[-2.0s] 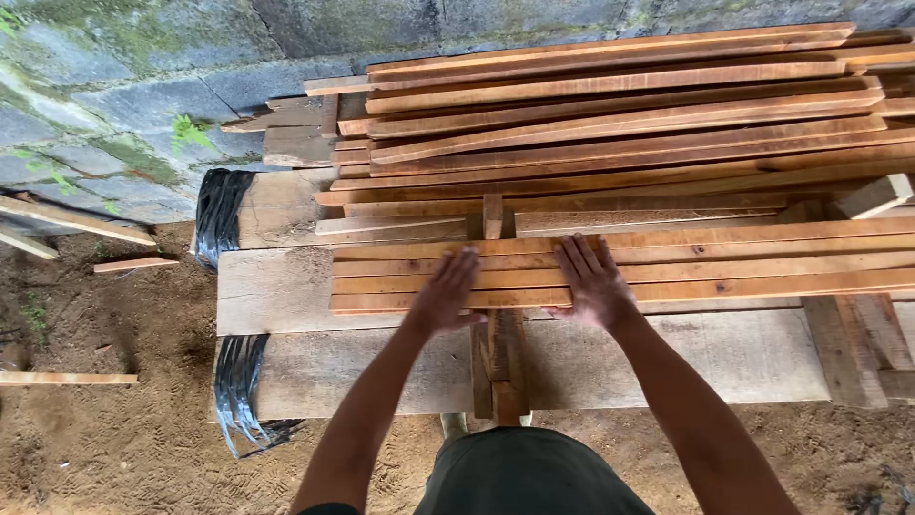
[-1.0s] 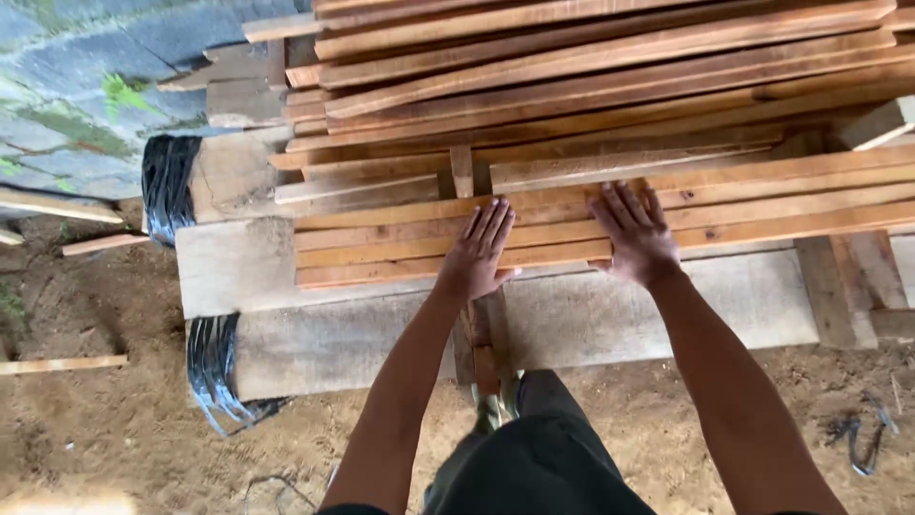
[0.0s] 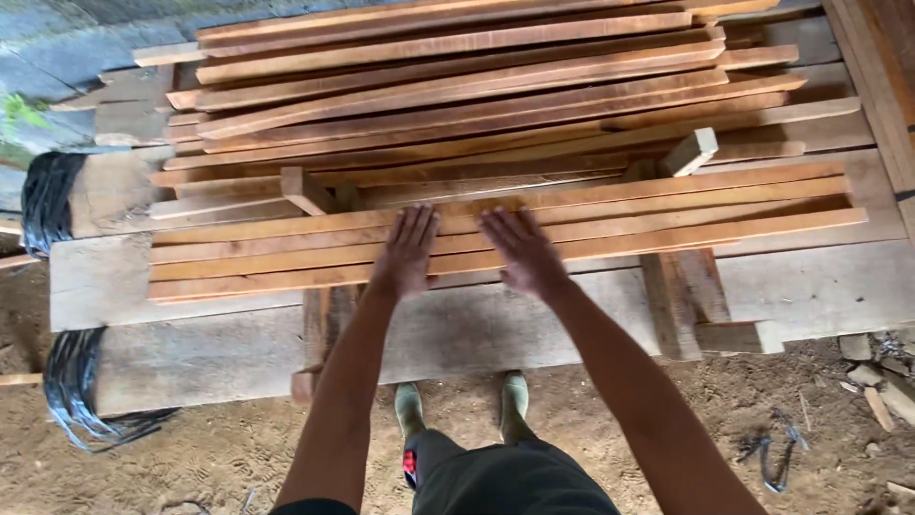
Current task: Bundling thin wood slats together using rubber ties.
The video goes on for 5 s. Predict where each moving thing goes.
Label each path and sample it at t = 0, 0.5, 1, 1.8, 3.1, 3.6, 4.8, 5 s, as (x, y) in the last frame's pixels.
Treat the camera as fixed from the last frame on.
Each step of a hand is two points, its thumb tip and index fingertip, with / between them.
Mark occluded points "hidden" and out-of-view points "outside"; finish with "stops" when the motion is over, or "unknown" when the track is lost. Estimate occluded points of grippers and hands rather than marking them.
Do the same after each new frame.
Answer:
thin wood slat: (509, 257) (509, 257) (509, 257) (509, 257) (530, 298) (535, 311) stops
left hand: (431, 281)/(436, 217) (434, 286)/(443, 219) (419, 278)/(436, 216) (402, 283)/(417, 229) (404, 322)/(412, 305) (486, 333)/(481, 311) (424, 323)/(409, 325) (423, 319)/(409, 322)
right hand: (507, 271)/(480, 222) (638, 259)/(609, 209) (631, 250)/(606, 201) (640, 251)/(624, 200) (637, 301)/(636, 284) (580, 333)/(580, 302) (607, 297)/(624, 304) (600, 298)/(622, 306)

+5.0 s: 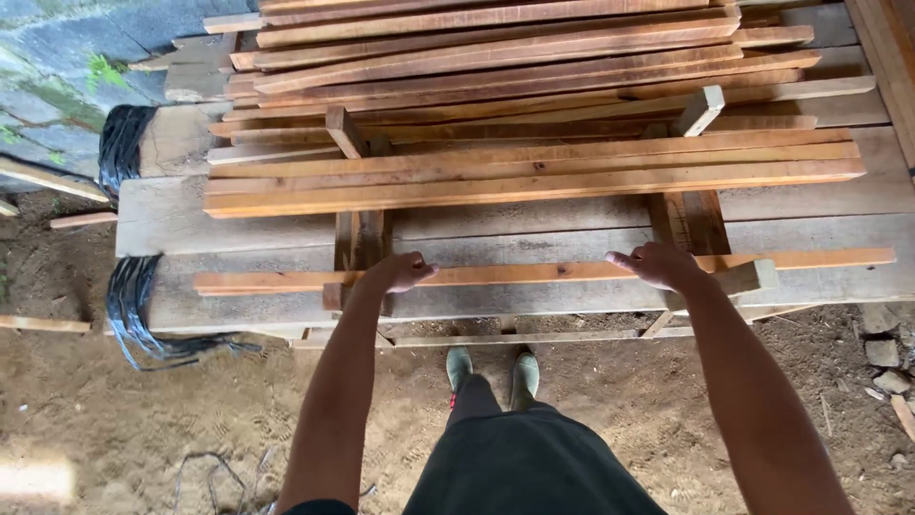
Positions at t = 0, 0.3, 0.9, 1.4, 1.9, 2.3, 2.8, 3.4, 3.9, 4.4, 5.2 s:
thin wood slat: (535, 183) (535, 183) (535, 183) (535, 194) (539, 208) (536, 212) (531, 212) (536, 213) (541, 245) (533, 257) (539, 261)
left hand: (436, 267)/(422, 274) (437, 273)/(419, 277) (440, 256)/(416, 256) (412, 201)/(419, 216) (409, 212)/(415, 223) (408, 219)/(414, 231) (413, 224)/(410, 204) (416, 230)/(413, 222) (419, 256)/(417, 249) (433, 287)/(412, 258) (507, 297)/(496, 260)
right hand: (609, 260)/(632, 276) (607, 260)/(626, 270) (622, 216)/(634, 225) (644, 184)/(635, 204) (642, 198)/(637, 211) (643, 198)/(634, 214) (622, 200)/(619, 195) (631, 199)/(628, 199) (638, 237)/(634, 236) (615, 265)/(623, 244) (541, 296)/(539, 262)

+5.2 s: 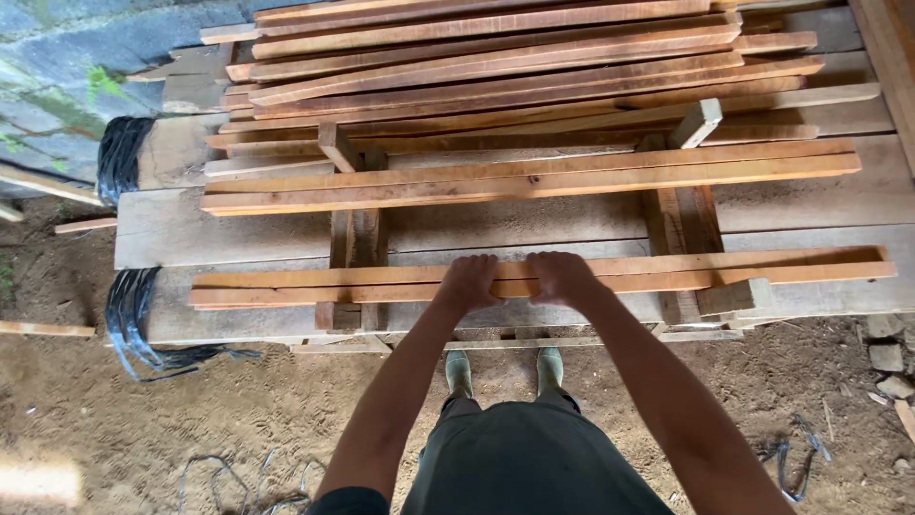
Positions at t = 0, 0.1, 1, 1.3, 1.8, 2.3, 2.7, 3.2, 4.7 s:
left hand: (502, 304)/(491, 266) (498, 303)/(488, 266) (444, 307)/(424, 268) (449, 288)/(422, 273) (406, 185)/(410, 199) (409, 195)/(403, 208) (404, 200)/(402, 214) (398, 199)/(396, 215) (411, 197)/(407, 196)
right hand: (535, 302)/(534, 268) (533, 301)/(529, 267) (607, 298)/(609, 261) (587, 267)/(604, 264) (639, 162)/(641, 183) (639, 172)/(634, 187) (640, 177)/(634, 187) (634, 179)/(669, 190) (627, 182)/(629, 171)

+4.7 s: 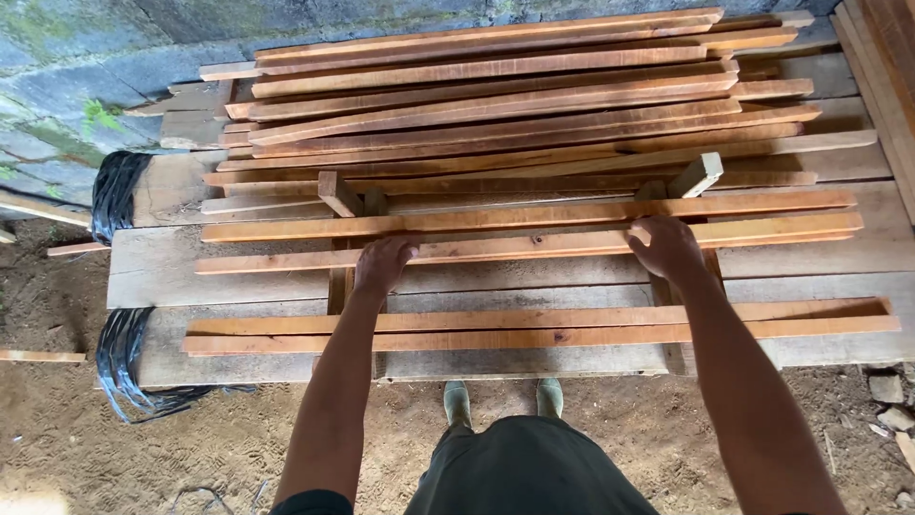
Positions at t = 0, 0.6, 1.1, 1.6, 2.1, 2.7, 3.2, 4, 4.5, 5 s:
thin wood slat: (529, 246) (530, 263) (533, 298) (522, 306) (529, 300) (528, 299) (534, 301) (534, 302) (530, 297) (526, 302)
left hand: (413, 250)/(409, 247) (411, 268)/(409, 262) (409, 303)/(409, 296) (417, 304)/(412, 312) (462, 285)/(449, 293) (475, 311)/(462, 292) (472, 351)/(469, 294) (491, 340)/(466, 298) (466, 280)/(459, 292) (443, 226)/(424, 217)
right hand: (631, 240)/(634, 227) (628, 258)/(635, 248) (635, 303)/(639, 288) (593, 308)/(607, 294) (515, 294)/(540, 313) (517, 292)/(537, 310) (520, 368)/(520, 285) (516, 350)/(523, 293) (518, 288)/(537, 303) (558, 226)/(572, 213)

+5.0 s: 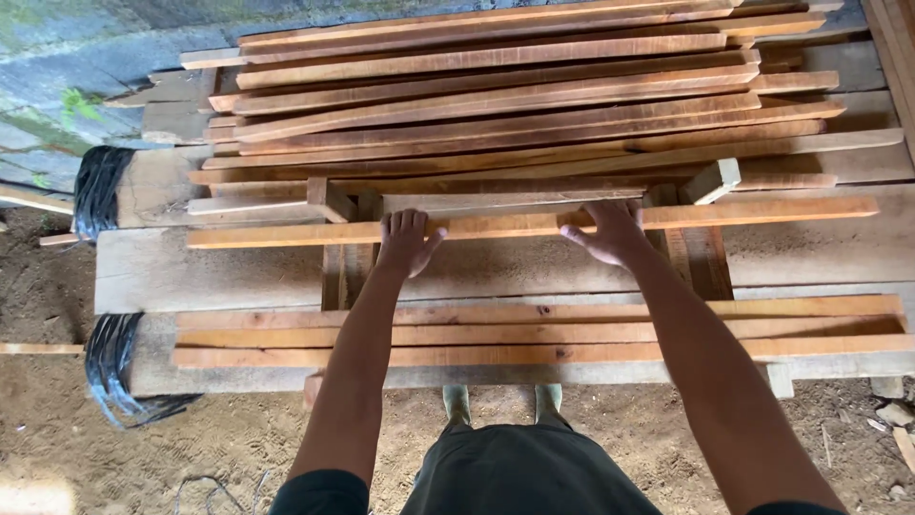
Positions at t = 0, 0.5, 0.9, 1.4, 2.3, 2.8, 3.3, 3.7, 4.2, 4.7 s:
thin wood slat: (529, 225) (531, 223) (527, 244) (530, 280) (525, 311) (514, 306) (511, 306) (513, 300) (517, 302) (478, 318)
left hand: (443, 233)/(423, 221) (444, 229)/(422, 226) (435, 239)/(421, 244) (435, 271)/(420, 276) (431, 316)/(422, 287) (430, 316)/(419, 286) (428, 294)/(419, 294) (427, 293)/(418, 294) (429, 291)/(420, 286) (282, 299)/(276, 298)
right hand: (565, 234)/(580, 217) (578, 218)/(588, 222) (581, 233)/(589, 239) (576, 268)/(586, 274) (579, 319)/(593, 285) (505, 308)/(530, 284) (459, 310)/(489, 302) (463, 307)/(487, 298) (465, 302)/(484, 292) (446, 299)/(464, 297)

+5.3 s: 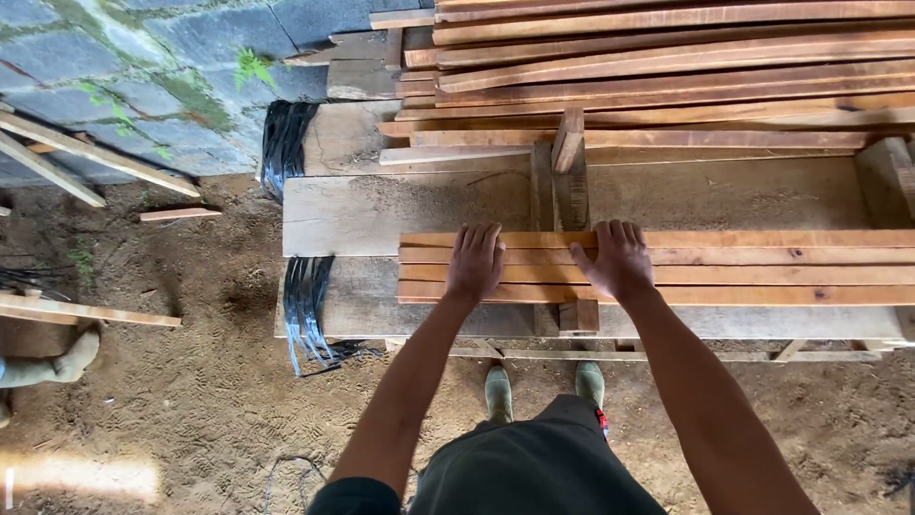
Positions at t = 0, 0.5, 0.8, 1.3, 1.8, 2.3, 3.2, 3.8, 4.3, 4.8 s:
left hand: (500, 245)/(499, 230) (408, 246)/(401, 230) (413, 248)/(408, 229) (476, 253)/(466, 224) (481, 255)/(469, 230) (480, 263)/(469, 235) (481, 275)/(469, 242) (442, 302)/(451, 274) (346, 296)/(343, 289) (330, 288)/(327, 294)
right hand: (576, 253)/(601, 241) (578, 252)/(605, 241) (579, 250)/(604, 238) (580, 250)/(603, 235) (579, 246)/(588, 229) (485, 271)/(508, 236) (479, 302)/(495, 239) (484, 308)/(487, 252) (475, 303)/(492, 250) (477, 303)/(493, 251)

